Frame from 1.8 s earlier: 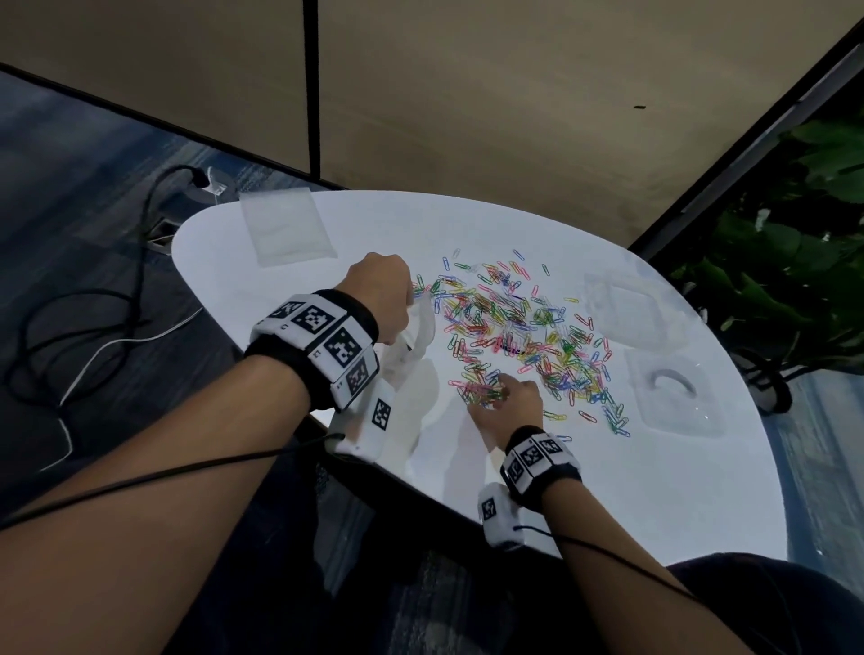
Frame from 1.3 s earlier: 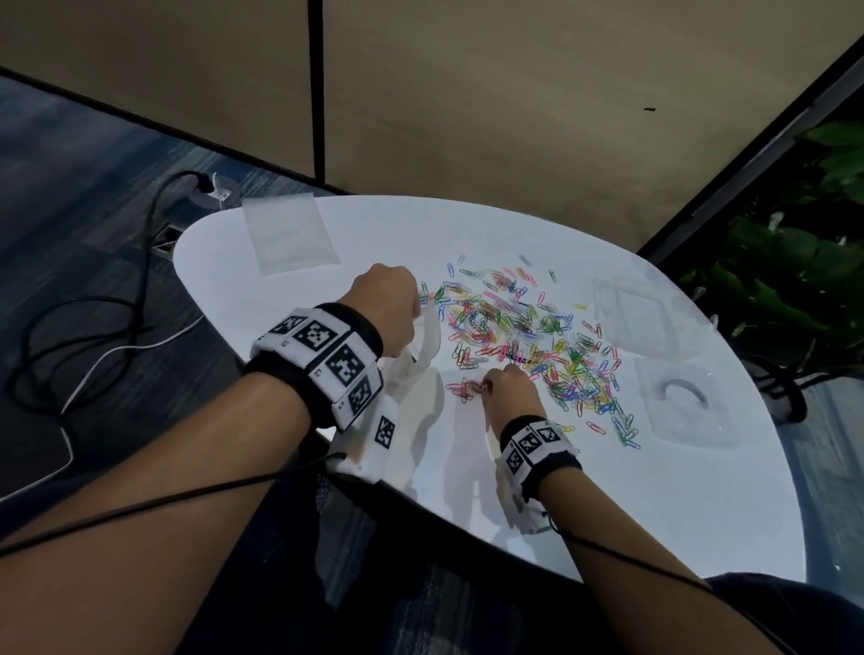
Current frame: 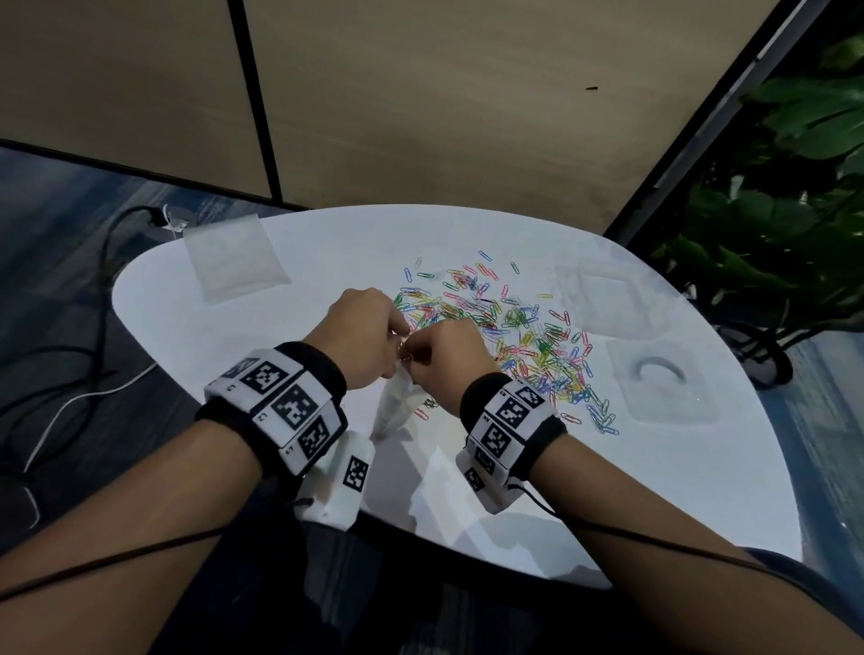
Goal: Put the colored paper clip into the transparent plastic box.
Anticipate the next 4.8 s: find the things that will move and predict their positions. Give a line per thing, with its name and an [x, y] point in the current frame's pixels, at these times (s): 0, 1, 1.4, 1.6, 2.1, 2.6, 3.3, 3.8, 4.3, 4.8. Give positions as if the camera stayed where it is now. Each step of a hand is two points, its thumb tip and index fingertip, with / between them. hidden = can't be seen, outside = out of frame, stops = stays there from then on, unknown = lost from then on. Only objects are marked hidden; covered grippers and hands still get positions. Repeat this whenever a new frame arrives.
small clear plastic bag: [396, 398] [333, 366] [339, 365] [343, 364] [370, 351] [351, 384] [357, 366] [368, 369] [392, 366] [388, 390]
bunch of colored paper clips: [405, 354] [328, 363] [333, 362] [337, 363] hidden hidden hidden hidden hidden hidden
bunch of colored paper clips: hidden [432, 370] [415, 358] [428, 359] [408, 317] [368, 342] hidden hidden hidden hidden
bunch of colored paper clips: hidden hidden hidden hidden hidden hidden [442, 366] [469, 366] [470, 311] hidden
left hand: [385, 340]/[404, 357] [309, 321]/[333, 325] [319, 320]/[342, 326] [321, 322]/[347, 328] [342, 332]/[367, 327] [348, 335]/[374, 329] [326, 328]/[354, 323] [344, 333]/[368, 328] [369, 344]/[393, 335] [387, 340]/[410, 341]
right hand: [416, 356]/[396, 358] [411, 388]/[438, 359] [431, 360]/[421, 359] [440, 355]/[436, 357] [419, 314]/[413, 306] [377, 350]/[365, 347] [445, 437]/[403, 390] [483, 362]/[472, 360] [475, 311]/[474, 307] [410, 356]/[399, 355]

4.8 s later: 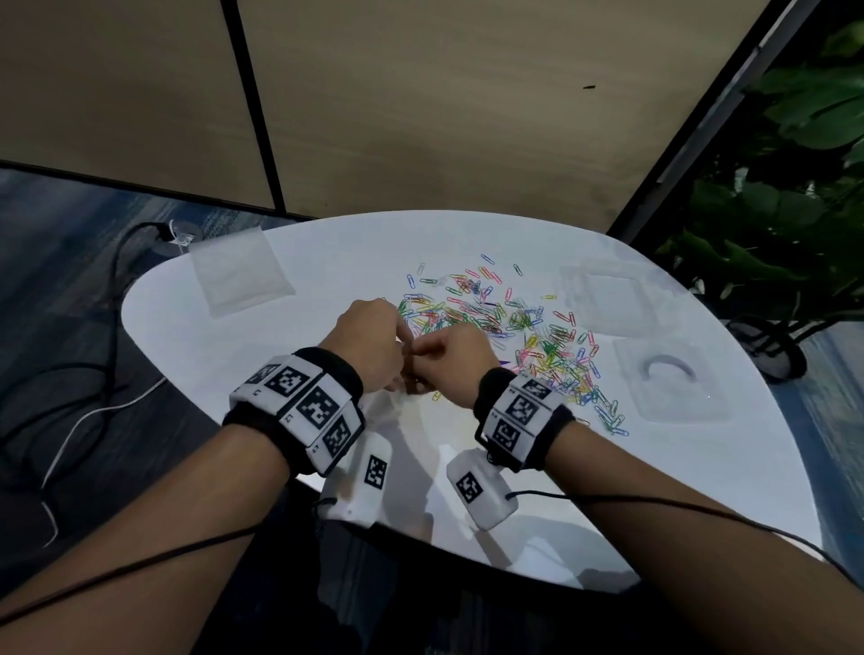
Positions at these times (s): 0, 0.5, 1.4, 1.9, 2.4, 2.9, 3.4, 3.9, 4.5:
small clear plastic bag: [393, 398] [390, 375] [421, 376] [467, 389] [458, 405] [472, 379] [459, 376] [456, 380] [451, 405]
bunch of colored paper clips: hidden hidden [531, 381] [484, 355] hidden hidden hidden hidden hidden
bunch of colored paper clips: hidden hidden hidden hidden hidden [548, 398] [523, 384] [542, 371] [468, 365]
left hand: [390, 348]/[414, 349] [364, 348]/[386, 332] [400, 360]/[421, 344] [456, 347]/[470, 344] [466, 343]/[478, 346] [457, 348]/[472, 342] [438, 340]/[456, 334] [442, 352]/[453, 344] [453, 350]/[471, 359]
right hand: [414, 363]/[403, 363] [455, 374]/[436, 361] [534, 372]/[534, 376] [493, 345]/[486, 344] [494, 376]/[465, 371] [582, 482]/[604, 395] [531, 397]/[520, 369] [543, 365]/[543, 366] [473, 371]/[460, 370]

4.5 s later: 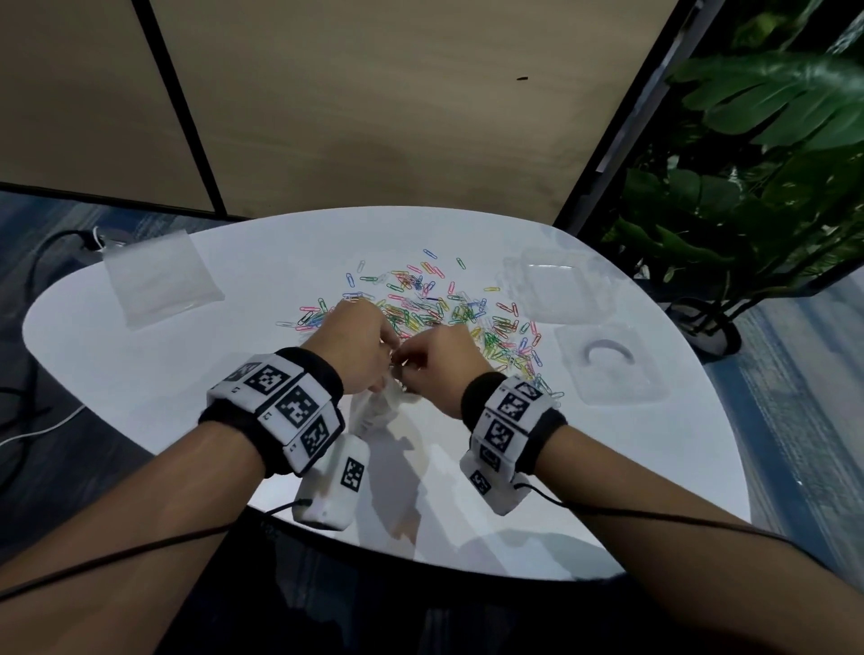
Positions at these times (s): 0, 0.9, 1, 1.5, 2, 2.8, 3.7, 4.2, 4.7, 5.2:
small clear plastic bag: [379, 404] [385, 383] [383, 381] [383, 382] [378, 395] [373, 403] [370, 383] [371, 383] [372, 388] [361, 404]
bunch of colored paper clips: hidden [493, 346] [483, 345] [502, 338] [396, 357] hidden hidden hidden hidden hidden
bunch of colored paper clips: hidden hidden hidden hidden hidden hidden [478, 368] [473, 362] [401, 347] hidden
left hand: [379, 348]/[399, 356] [361, 349]/[383, 341] [356, 345]/[376, 348] [358, 353]/[381, 343] [369, 344]/[388, 344] [370, 352]/[392, 362] [345, 343]/[366, 348] [345, 344]/[366, 346] [345, 347]/[361, 358] [356, 347]/[378, 346]
right hand: [402, 368]/[390, 367] [497, 378]/[495, 331] [495, 363]/[479, 329] [498, 331]/[503, 333] [401, 352]/[398, 349] [399, 370]/[392, 375] [463, 398]/[477, 344] [476, 365]/[473, 364] [405, 343]/[398, 341] [396, 368]/[368, 374]

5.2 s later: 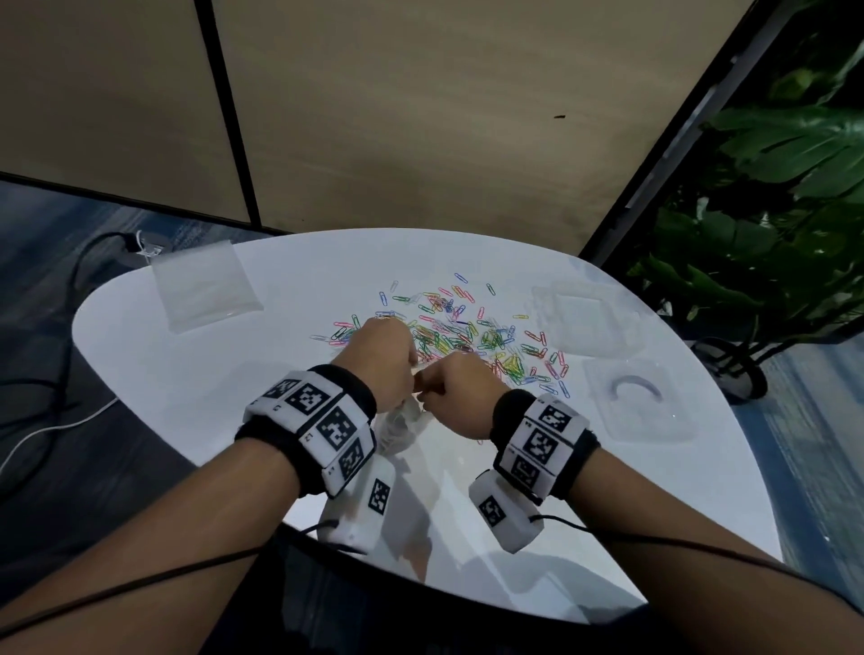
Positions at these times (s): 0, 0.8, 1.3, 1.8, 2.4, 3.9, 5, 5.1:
small clear plastic bag: [398, 425] [393, 405] [398, 405] [421, 407] [426, 400] [406, 417] [399, 398] [398, 399]
bunch of colored paper clips: hidden [471, 375] [474, 377] [448, 363] hidden hidden hidden hidden
left hand: [397, 368]/[418, 369] [366, 362]/[381, 371] [369, 366]/[384, 377] [410, 375]/[422, 368] [408, 358]/[425, 358] [401, 356]/[416, 360] [374, 360]/[396, 355] [376, 360]/[395, 354]
right hand: [434, 391]/[405, 396] [467, 387]/[488, 349] [489, 375]/[484, 377] [458, 357]/[448, 354] [470, 350]/[458, 344] [414, 380]/[411, 374] [470, 378]/[472, 353] [477, 372]/[474, 367]

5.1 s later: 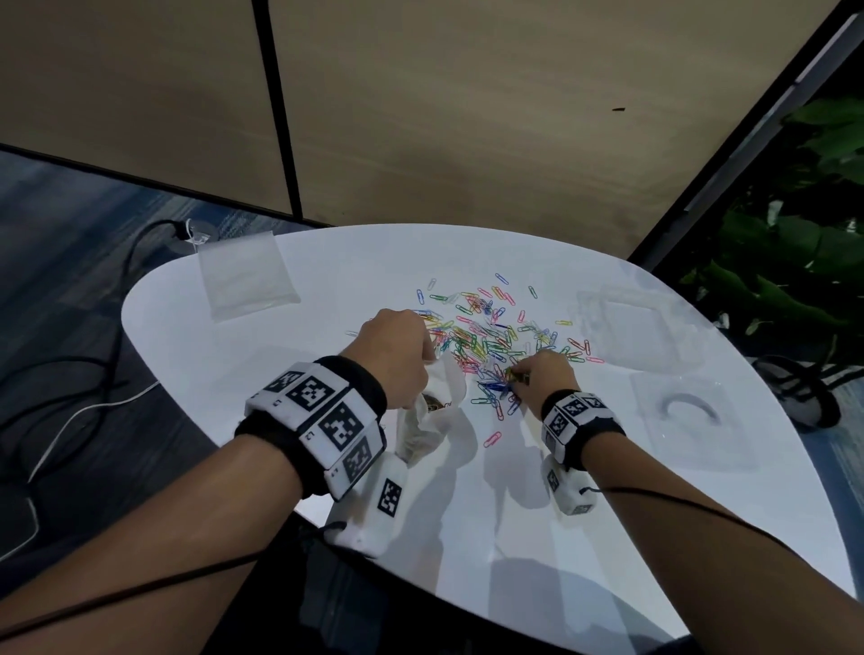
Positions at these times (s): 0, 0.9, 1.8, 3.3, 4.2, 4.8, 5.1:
small clear plastic bag: [433, 405] [430, 424] [417, 407] [402, 408] [308, 380] [319, 382] [324, 380]
bunch of colored paper clips: [512, 378] [443, 382] hidden hidden hidden hidden hidden
bunch of colored paper clips: hidden hidden hidden hidden [449, 359] [461, 368] [397, 319]
left hand: [413, 362]/[433, 357] [431, 366]/[448, 368] [388, 367]/[411, 352] [390, 351]/[408, 353] [282, 335]/[308, 336] [293, 340]/[317, 339] [302, 333]/[325, 336]
right hand: [515, 379]/[512, 374] [446, 387]/[441, 379] [546, 426]/[567, 365] [424, 374]/[416, 361] [434, 383]/[464, 333] [472, 367]/[468, 368] [408, 318]/[399, 312]

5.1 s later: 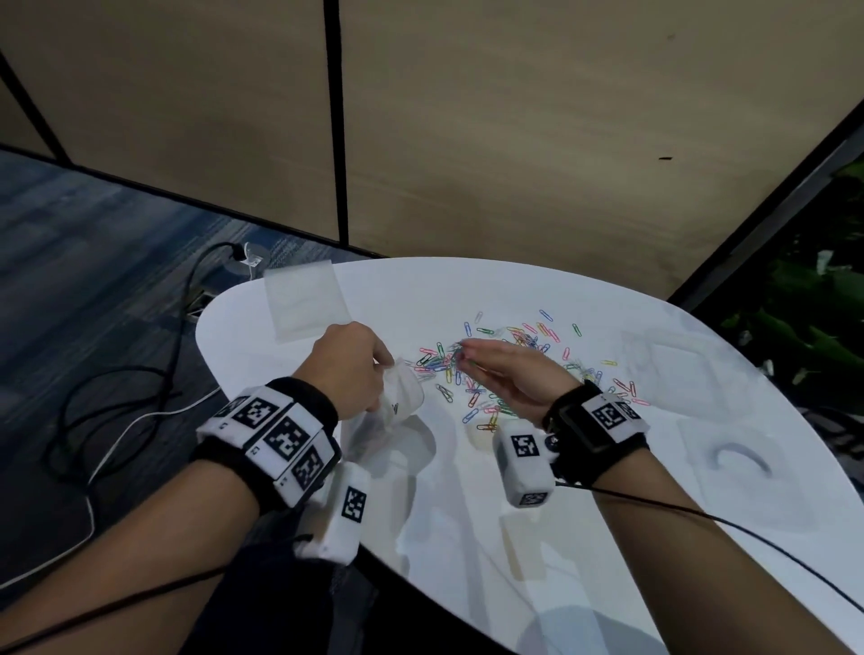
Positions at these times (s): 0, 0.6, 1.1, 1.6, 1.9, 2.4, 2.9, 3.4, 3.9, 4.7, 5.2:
small clear plastic bag: [389, 408] [373, 395] [371, 396] [374, 398] [372, 412] [363, 419] [370, 399] [370, 400] [386, 402] [390, 428] [398, 400]
bunch of colored paper clips: hidden hidden [425, 366] [458, 338] [385, 361] [380, 379] [376, 396] [376, 398] [390, 402] hidden hidden
bunch of colored paper clips: hidden hidden hidden hidden hidden hidden [456, 386] [476, 395] [495, 405] [444, 402] [400, 400]
left hand: [373, 362]/[391, 366] [347, 353]/[368, 353] [346, 355]/[365, 352] [350, 357]/[370, 354] [362, 361]/[383, 358] [362, 364]/[377, 355] [340, 356]/[366, 355] [344, 361]/[366, 355] [363, 363]/[385, 359] [388, 375]/[405, 375] [375, 365]/[392, 361]
right hand: [470, 353]/[460, 347] [433, 330]/[414, 329] [428, 367]/[427, 364] [454, 348]/[456, 345] [387, 371]/[385, 361] [385, 382]/[374, 383] [448, 349]/[444, 341] [458, 421]/[445, 387] [499, 403]/[496, 402] [407, 396]/[395, 389] [471, 373]/[436, 366]

